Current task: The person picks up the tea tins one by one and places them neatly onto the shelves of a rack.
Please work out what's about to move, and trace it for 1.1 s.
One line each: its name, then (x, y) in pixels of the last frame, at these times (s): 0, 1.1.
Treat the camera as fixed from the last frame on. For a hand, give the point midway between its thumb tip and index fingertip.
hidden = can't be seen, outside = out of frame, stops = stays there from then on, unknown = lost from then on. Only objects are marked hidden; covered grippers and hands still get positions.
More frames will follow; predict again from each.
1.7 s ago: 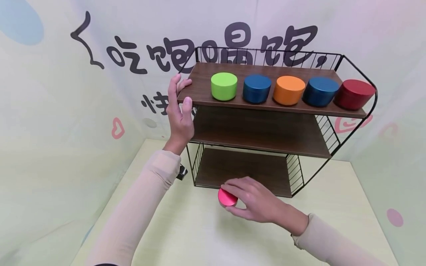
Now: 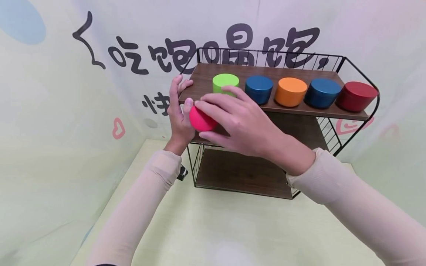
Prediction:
small pink-red round tea tin: (203, 117) (195, 82)
right hand: (193, 123) (186, 84)

